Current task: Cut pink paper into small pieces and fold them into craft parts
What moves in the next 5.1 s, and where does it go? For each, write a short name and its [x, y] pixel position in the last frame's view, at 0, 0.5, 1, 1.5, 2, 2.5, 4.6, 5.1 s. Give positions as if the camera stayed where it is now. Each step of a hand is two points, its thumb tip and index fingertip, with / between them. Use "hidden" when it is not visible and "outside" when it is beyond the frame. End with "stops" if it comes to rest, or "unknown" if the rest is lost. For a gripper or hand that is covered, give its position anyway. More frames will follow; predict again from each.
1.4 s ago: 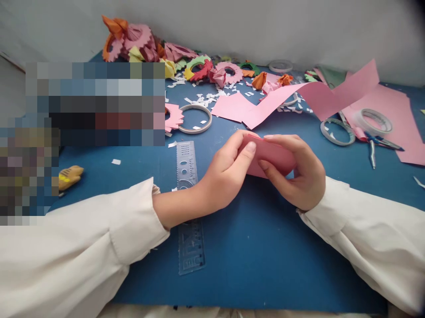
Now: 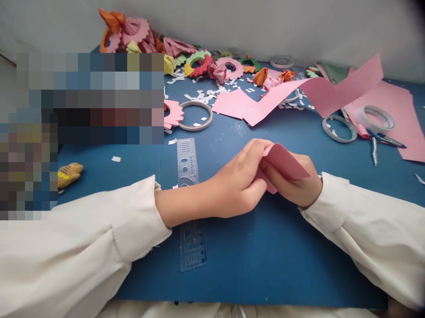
stack of pink paper squares: [280, 166] [275, 155] [253, 160] [253, 157] [254, 158] [256, 160] [253, 156] [255, 155]
left hand: [257, 178]/[280, 163] [254, 146]/[266, 152] [238, 147]/[229, 153] [246, 170]/[247, 162] [248, 172]/[248, 165] [245, 172]/[242, 173] [229, 221]/[216, 218] [243, 170]/[243, 168]
right hand: [265, 163]/[266, 175] [265, 156]/[266, 164] [264, 156]/[274, 170] [264, 154]/[272, 167] [268, 155]/[272, 163] [273, 152]/[273, 159] [256, 176]/[257, 161] [273, 172]/[267, 167]

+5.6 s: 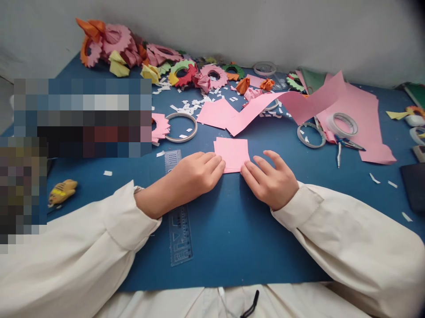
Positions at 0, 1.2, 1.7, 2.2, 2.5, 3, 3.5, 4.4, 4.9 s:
single pink paper square: [231, 156] [232, 154] [231, 154] [230, 173] [229, 185] [229, 190] [230, 189] [230, 184] [229, 184]
left hand: [220, 169]/[221, 168] [216, 162]/[222, 161] [217, 164]/[223, 160] [209, 181]/[220, 184] [210, 195]/[222, 204] [211, 200]/[220, 199] [214, 221]/[230, 209] [217, 212]/[230, 200] [217, 211]/[229, 199]

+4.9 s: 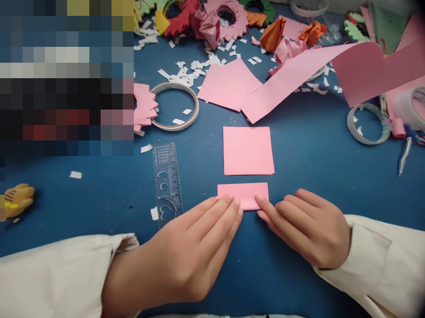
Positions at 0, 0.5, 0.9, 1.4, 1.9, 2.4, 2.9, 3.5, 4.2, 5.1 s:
left hand: [225, 244]/[242, 222] [225, 243]/[241, 220] [224, 242]/[240, 220] [225, 240]/[242, 217] [227, 237]/[242, 218] [228, 239]/[235, 225] [227, 232]/[227, 229] [229, 239]/[228, 233] [227, 241]/[226, 235] [228, 237]/[224, 232]
right hand: [263, 211]/[259, 199] [264, 210]/[260, 198] [264, 213]/[259, 199] [265, 214]/[259, 200] [256, 238]/[250, 210] [255, 238]/[251, 210] [262, 228]/[252, 212] [268, 228]/[253, 216] [267, 229]/[254, 217] [260, 228]/[250, 213]

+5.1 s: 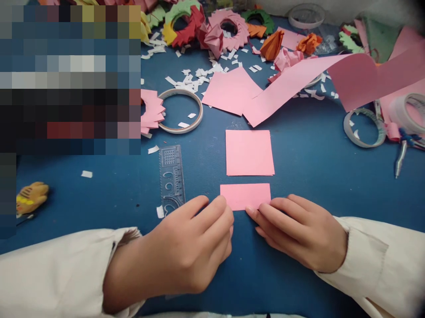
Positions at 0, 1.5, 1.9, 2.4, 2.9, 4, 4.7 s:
single pink paper square: [246, 197] [250, 199] [264, 232] [250, 208] [252, 208] [252, 204] [251, 202]
left hand: [230, 235]/[226, 230] [228, 208]/[232, 201] [227, 228]/[230, 226] [234, 234]/[248, 220] [230, 232]/[238, 224] [234, 246]/[248, 225] [232, 246]/[245, 226]
right hand: [261, 227]/[251, 212] [271, 208]/[268, 191] [280, 216]/[271, 219] [283, 236]/[263, 222] [266, 224]/[273, 224] [262, 198]/[266, 193] [262, 211]/[261, 207]

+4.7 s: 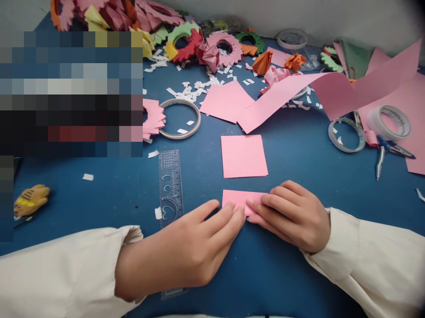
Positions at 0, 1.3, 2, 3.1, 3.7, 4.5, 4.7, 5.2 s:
single pink paper square: [245, 203] [247, 203] [247, 203] [247, 204] [253, 223] [252, 221] stops
left hand: [226, 244]/[240, 226] [227, 242]/[240, 226] [226, 244]/[242, 227] [227, 236]/[223, 228] [232, 240]/[231, 235] [231, 250]/[232, 242] [232, 249]/[241, 236] [233, 249]/[237, 237]
right hand: [255, 211]/[254, 207] [263, 229]/[270, 232] [255, 243]/[252, 222] [267, 225]/[275, 228] [268, 205]/[267, 197] [264, 198]/[269, 202] [262, 201]/[267, 204] [263, 210]/[259, 198]

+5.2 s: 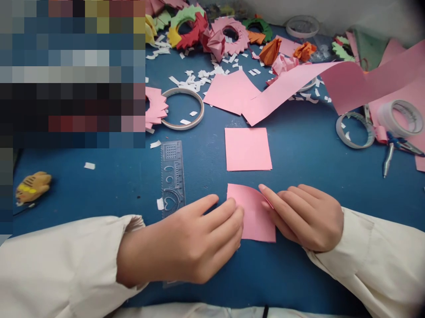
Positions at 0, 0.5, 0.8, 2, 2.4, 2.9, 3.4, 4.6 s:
left hand: [234, 242]/[239, 230] [238, 235]/[247, 212] [237, 236]/[247, 213] [234, 229]/[253, 210] [234, 230]/[253, 211] [234, 230]/[253, 211] [233, 227]/[252, 209] [233, 203]/[232, 190]
right hand: [267, 204]/[263, 191] [261, 222]/[256, 200] [268, 223]/[258, 208] [268, 212]/[262, 204] [267, 205]/[255, 191] [268, 206]/[255, 191] [258, 213]/[252, 190] [268, 222]/[273, 230]

